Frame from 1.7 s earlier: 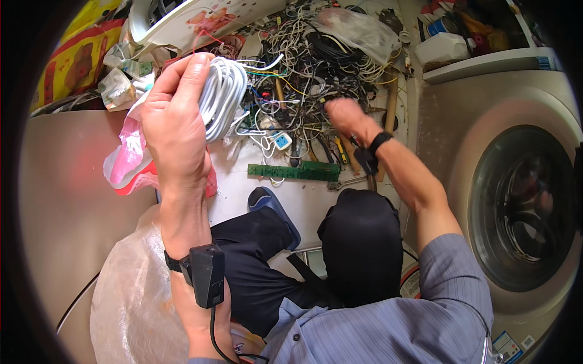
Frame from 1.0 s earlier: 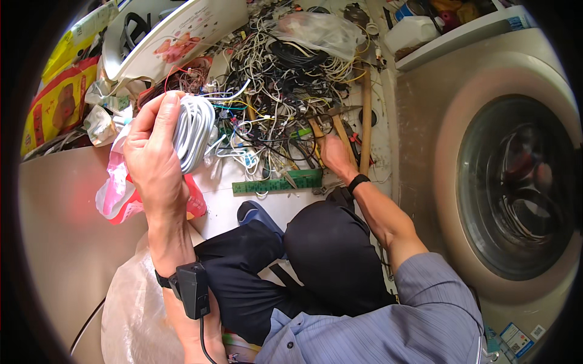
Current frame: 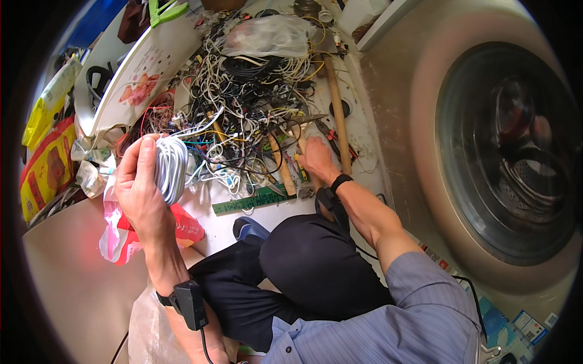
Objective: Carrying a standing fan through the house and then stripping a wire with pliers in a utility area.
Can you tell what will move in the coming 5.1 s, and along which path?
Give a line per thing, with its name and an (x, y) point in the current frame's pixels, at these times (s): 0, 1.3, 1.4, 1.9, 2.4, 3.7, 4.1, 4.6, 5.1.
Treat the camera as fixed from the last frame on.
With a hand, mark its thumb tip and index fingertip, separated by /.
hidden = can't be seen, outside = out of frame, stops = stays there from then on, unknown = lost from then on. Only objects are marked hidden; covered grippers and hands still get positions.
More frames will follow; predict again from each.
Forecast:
coiled white cable: (170, 168) (232, 176) (214, 172) (193, 168) (158, 180) hidden (135, 185) (134, 185) (123, 196)
short wooden-handled claw hammer: (282, 167) (282, 167) (282, 167) (298, 134) (299, 116) (287, 167) stops
long wooden-handled pick hammer: (304, 147) (342, 138) (342, 138) (342, 138) (342, 138) (333, 144) (333, 149) (333, 157) (333, 157)
left hand: (146, 138)/(156, 131) (211, 136)/(226, 129) (192, 137)/(206, 127) (159, 139)/(170, 125) (126, 155)/(133, 141) unknown
right hand: (305, 151)/(313, 142) (293, 173)/(304, 149) (286, 167)/(299, 142) (306, 149)/(310, 142) (323, 120)/(325, 112) (342, 156)/(346, 149) (293, 132)/(284, 120) (277, 122)/(272, 121) (308, 96)/(301, 94)

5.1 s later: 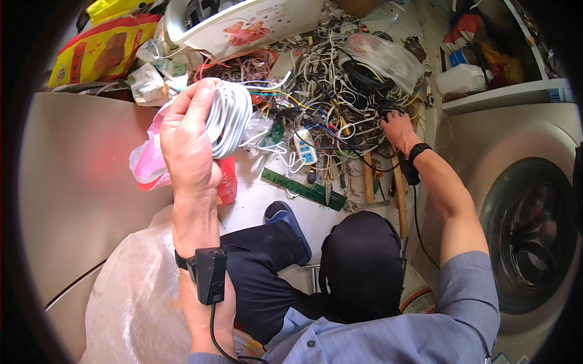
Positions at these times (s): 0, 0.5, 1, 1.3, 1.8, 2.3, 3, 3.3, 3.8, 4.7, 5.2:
coiled white cable: (229, 118) (221, 118) (227, 110) (245, 95) (234, 103) (235, 104) (234, 114) (260, 108) (347, 156) (335, 241) (309, 247)
tangle of black and white wires: (351, 105) (340, 86) (341, 88) (353, 90) (386, 93) (387, 99) stops
gray utility knife: hidden hidden hidden hidden hidden hidden hidden (327, 80) (401, 93) (373, 214) (357, 251)
left hand: (207, 83)/(216, 75) (194, 86)/(202, 78) (210, 77)/(220, 72) (221, 61)/(230, 55) (208, 70)/(216, 64) (206, 72)/(216, 66) (209, 82)/(222, 79) (247, 71)/(256, 70) (359, 111)/(363, 108) (353, 218)/(354, 213) (332, 233)/(329, 226)
right hand: (390, 126)/(385, 121) (293, 129)/(284, 123) (302, 114)/(303, 98) (373, 91)/(371, 77) (430, 99)/(425, 89) (370, 73)/(364, 72) (331, 93)/(336, 96) (326, 83)/(326, 77) (400, 94)/(407, 95) (373, 221)/(378, 204) (366, 261)/(367, 245)

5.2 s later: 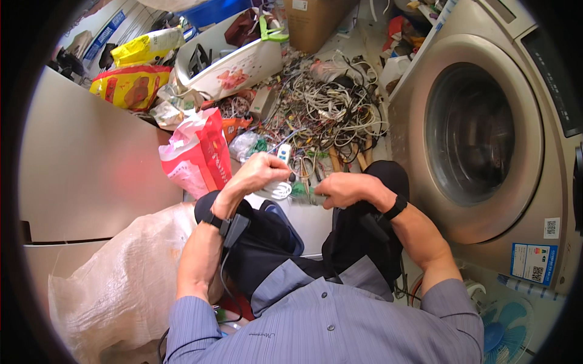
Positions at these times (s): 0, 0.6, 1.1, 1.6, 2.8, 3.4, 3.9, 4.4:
coiled white cable: (276, 189) (290, 187) (320, 209) (329, 222) (330, 224) (321, 226) stops
gray utility knife: (319, 197) (314, 153) (365, 147) (381, 175) (358, 193) stops
left hand: (289, 173)/(289, 174) (297, 163)/(299, 164) (328, 188)/(329, 188) (341, 197)/(336, 201) (342, 199)/(340, 201) (333, 203)/(332, 204) (331, 206)/(329, 207) (331, 206)/(328, 209)
right hand: (327, 203)/(327, 194) (302, 159)/(305, 163) (352, 155)/(357, 158) (383, 175)/(384, 164) (363, 203)/(362, 185) (363, 201)/(361, 183) unknown

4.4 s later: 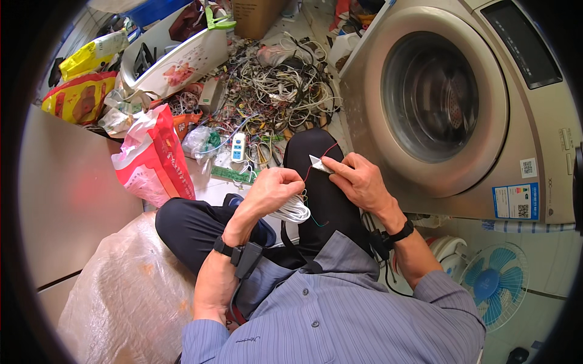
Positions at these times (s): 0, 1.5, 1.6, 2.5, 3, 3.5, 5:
coiled white cable: (292, 210) (282, 221) (280, 224) (297, 216) (290, 227) (286, 224) (227, 148)
gray utility knife: (323, 167) (330, 161) (332, 161) (333, 173) (334, 171) (335, 171) (248, 102)
left hand: (300, 183)/(297, 187) (292, 199)/(290, 202) (290, 201)/(287, 204) (308, 192)/(306, 194) (300, 202)/(297, 205) (295, 203)/(293, 205) (226, 112)/(233, 108)
right hand: (334, 173)/(327, 156) (340, 169)/(335, 152) (341, 169)/(336, 152) (344, 180)/(339, 163) (343, 179)/(338, 164) (344, 179)/(340, 163) (242, 108)/(240, 100)

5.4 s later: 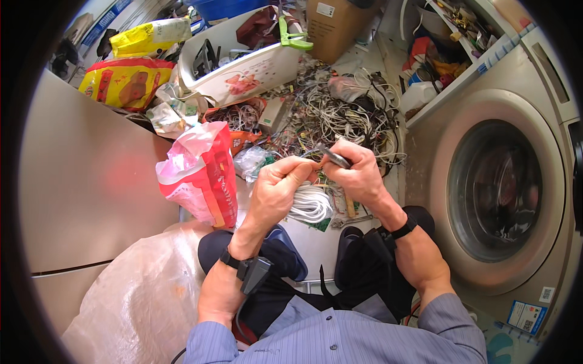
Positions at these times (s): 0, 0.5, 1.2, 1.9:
gray utility knife: (337, 159) (354, 148) (331, 153) (336, 160)
left hand: (307, 162)/(317, 162) (290, 161)/(302, 159) (294, 162)/(305, 159) (300, 169)/(309, 171)
right hand: (328, 164)/(326, 161) (340, 157)/(339, 159) (322, 168)/(319, 171) (329, 174)/(330, 177)

